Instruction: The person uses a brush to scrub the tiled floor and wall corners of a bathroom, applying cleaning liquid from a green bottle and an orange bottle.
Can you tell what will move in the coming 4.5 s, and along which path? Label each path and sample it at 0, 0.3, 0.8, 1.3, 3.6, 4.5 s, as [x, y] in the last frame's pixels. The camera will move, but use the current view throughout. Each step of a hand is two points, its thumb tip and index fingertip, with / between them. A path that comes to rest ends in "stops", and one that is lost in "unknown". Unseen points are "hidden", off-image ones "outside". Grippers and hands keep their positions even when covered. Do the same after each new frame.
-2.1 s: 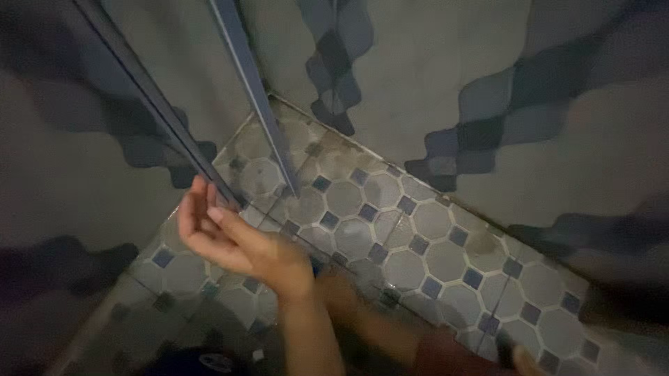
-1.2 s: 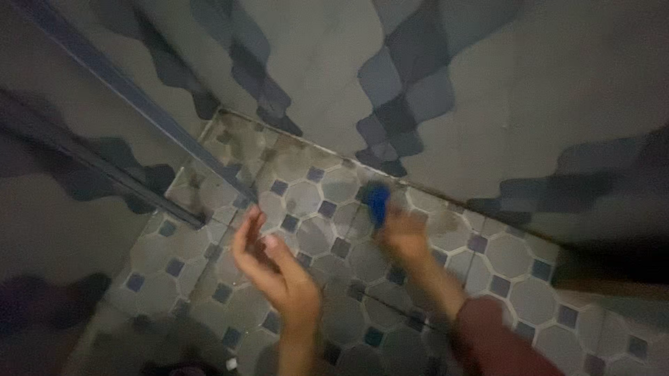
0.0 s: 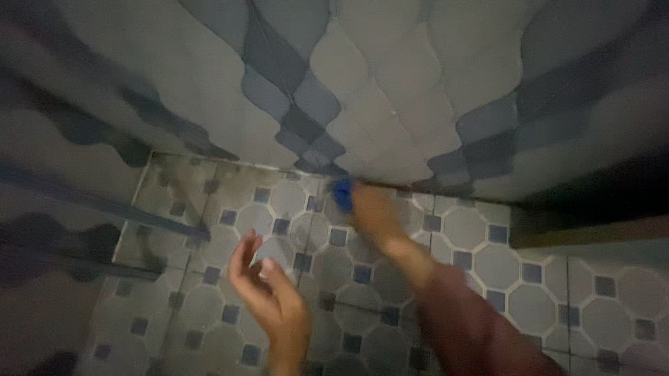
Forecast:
blue scrub brush: [344, 195] [458, 211] [359, 220] [347, 249] [353, 276] [469, 238]
left hand: [271, 261]/[245, 240] [260, 274]/[236, 253] [273, 269]/[246, 248] [272, 269]/[244, 249] [309, 263]/[283, 238] [525, 279]/[505, 222]
right hand: [353, 216]/[358, 201] [458, 224]/[475, 207] [369, 225]/[379, 212] [358, 271]/[364, 248] [375, 297]/[369, 281] [451, 279]/[464, 261]

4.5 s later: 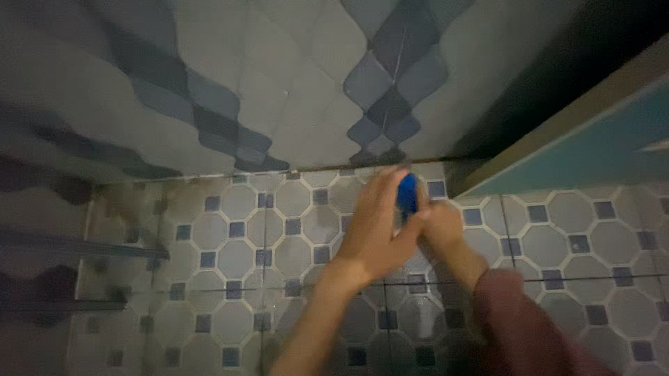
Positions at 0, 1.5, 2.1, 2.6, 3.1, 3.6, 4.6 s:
blue scrub brush: [408, 195] [397, 203] [523, 234] [571, 241] [430, 233] [599, 180] [642, 181]
teal door with vent: [585, 144] outside outside stops
left hand: [421, 211]/[400, 166] [634, 338]/[651, 343] [461, 172]/[482, 149] [397, 206]/[416, 194] [337, 231]/[352, 220] [383, 236]/[398, 227] [450, 209]/[450, 215]
right hand: [399, 236]/[408, 218] [413, 227]/[426, 203] [550, 269]/[550, 242] [559, 262]/[597, 241] [422, 258]/[455, 222] [556, 197]/[606, 178] [621, 199]/[639, 195]

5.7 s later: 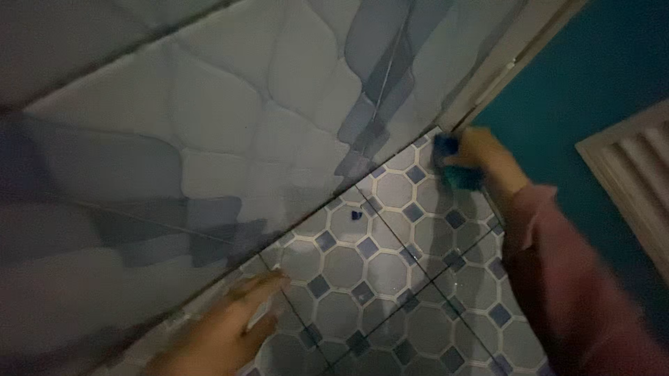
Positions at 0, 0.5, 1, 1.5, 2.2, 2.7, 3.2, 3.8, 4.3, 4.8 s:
blue scrub brush: [451, 156] [449, 158] [438, 174] [440, 176] [442, 153] [437, 169] [358, 248] [361, 245] [433, 174] [432, 268]
left hand: [277, 319]/[287, 277] [282, 323]/[294, 282] [288, 323]/[299, 284] [315, 309]/[329, 272] [326, 301]/[336, 268] [329, 290]/[339, 260] [306, 278]/[318, 248] [306, 283]/[312, 252] [311, 293]/[316, 265] [323, 287]/[331, 262]
right hand: [445, 169]/[458, 147] [441, 179]/[455, 154] [434, 193]/[446, 160] [439, 198]/[452, 163] [433, 180]/[452, 144] [434, 190]/[446, 156] [376, 273]/[364, 238] [373, 271]/[371, 231] [429, 192]/[445, 161] [441, 290]/[443, 251]

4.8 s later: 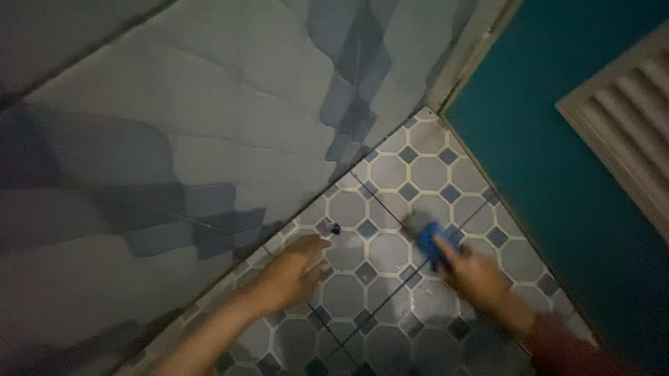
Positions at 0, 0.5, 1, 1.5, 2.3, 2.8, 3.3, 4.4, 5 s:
blue scrub brush: [432, 242] [344, 257] [397, 241] [410, 197] [303, 252] [386, 180] [383, 223] [551, 322] [551, 322]
teal door with vent: [570, 131] [570, 131] [570, 131] [570, 131] [570, 131] [570, 131] [570, 131] [570, 131] outside
left hand: [324, 266]/[330, 243] [304, 273]/[314, 245] [302, 274]/[307, 249] [296, 278]/[300, 249] [275, 263]/[277, 237] [260, 263]/[267, 240] [294, 255]/[299, 229] [616, 323]/[630, 301] outside
right hand: [442, 262]/[440, 224] [361, 283]/[347, 250] [403, 270]/[394, 234] [404, 221]/[415, 186] [305, 273]/[309, 261] [378, 199]/[387, 176] [393, 242]/[394, 223] outside outside

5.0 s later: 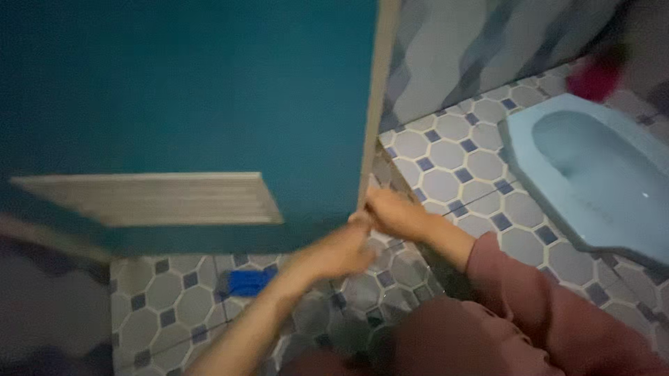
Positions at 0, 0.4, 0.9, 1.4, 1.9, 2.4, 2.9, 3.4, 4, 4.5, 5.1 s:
teal door with vent: [204, 115] [182, 110] [142, 180] [142, 180] [142, 180] [142, 180] [142, 180] [162, 218] [81, 178] [162, 88] [244, 135]
green soap pump bottle: hidden [327, 88] [327, 88] [327, 88] [315, 88] [304, 88] [323, 89] [356, 132] [372, 148] [403, 143] [399, 288]
orange and blue cleaner bottle: hidden [318, 105] [318, 105] [318, 105] [318, 105] [318, 105] [318, 105] [318, 105] [315, 106] [312, 108] [423, 192]
left hand: [374, 255]/[369, 231] [453, 219]/[448, 216] [433, 133]/[397, 114] [372, 142]/[342, 140] [351, 163]/[321, 155] [335, 172]/[305, 169] [364, 165]/[322, 159] [361, 159]/[326, 157] [370, 162]/[338, 155] [409, 159]/[383, 138] [407, 309]/[406, 236]
right hand: [354, 215]/[364, 204] [388, 239]/[386, 244] [325, 166]/[322, 158] [291, 67]/[293, 60] [289, 74]/[289, 60] [283, 89]/[281, 86] [301, 109]/[302, 97] [339, 151]/[340, 134] [303, 84]/[310, 78] [328, 87]/[327, 72] [425, 181]/[422, 158]

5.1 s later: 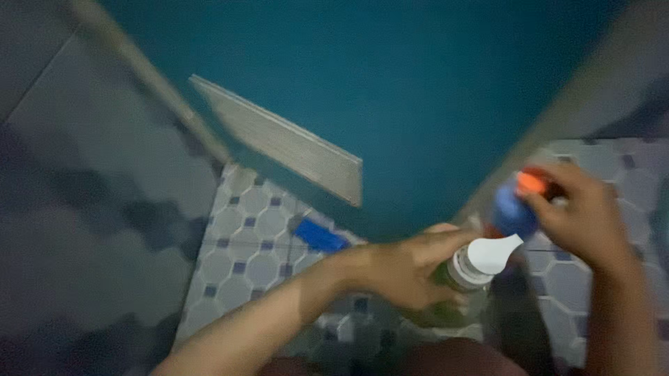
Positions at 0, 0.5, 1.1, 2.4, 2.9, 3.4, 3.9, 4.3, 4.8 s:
teal door with vent: [366, 94] [329, 133] stops
green soap pump bottle: [460, 278] [300, 267] [262, 278] [214, 242] [239, 273] [247, 280] [317, 280] [434, 309] [642, 205]
orange and blue cleaner bottle: [514, 209] [480, 274] [484, 286] hidden hidden [484, 296] [484, 296] [484, 296] [483, 289]
left hand: [459, 301]/[484, 237] [307, 272]/[299, 240] [252, 266]/[224, 249] [204, 197]/[177, 190] [219, 227]/[197, 220] [228, 246]/[205, 232] [312, 270]/[281, 232] [368, 266]/[382, 259] [485, 308]/[488, 263]
right hand: [525, 196]/[531, 171] [488, 266]/[492, 257] [463, 270]/[473, 244] [206, 261]/[231, 216] [227, 286]/[252, 249] [250, 306]/[269, 255] [325, 327]/[332, 253] [440, 359]/[445, 279] [569, 245]/[618, 199]

